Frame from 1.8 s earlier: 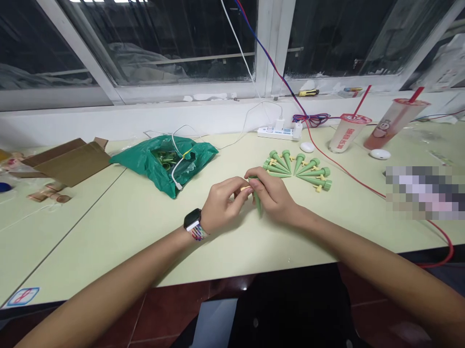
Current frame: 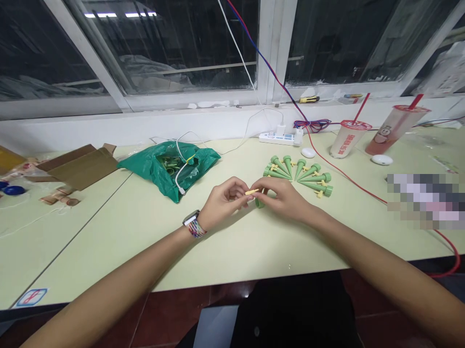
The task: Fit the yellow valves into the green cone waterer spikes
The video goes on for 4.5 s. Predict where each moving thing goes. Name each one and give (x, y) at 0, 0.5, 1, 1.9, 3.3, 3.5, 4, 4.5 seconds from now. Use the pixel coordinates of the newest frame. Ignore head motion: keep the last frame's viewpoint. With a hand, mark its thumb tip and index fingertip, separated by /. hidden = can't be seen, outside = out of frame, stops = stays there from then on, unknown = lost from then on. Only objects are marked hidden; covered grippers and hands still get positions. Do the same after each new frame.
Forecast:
left hand: (255, 198)/(248, 193) (245, 197)/(250, 194) (245, 198)/(249, 197) (247, 196)/(246, 199) (246, 189)/(245, 200) (248, 188)/(245, 199) (250, 192)/(247, 184) (250, 187)/(249, 196)
right hand: (255, 194)/(251, 197) (246, 199)/(251, 196) (244, 199)/(252, 198) (247, 186)/(260, 201) (249, 188)/(260, 200) stops

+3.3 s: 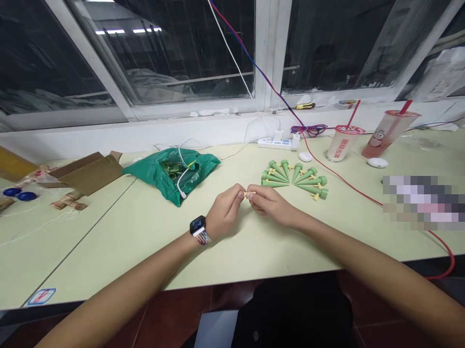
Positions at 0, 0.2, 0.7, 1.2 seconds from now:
left hand: (244, 192)/(243, 204) (245, 192)/(244, 203) (248, 196)/(245, 188) (247, 191)/(247, 199)

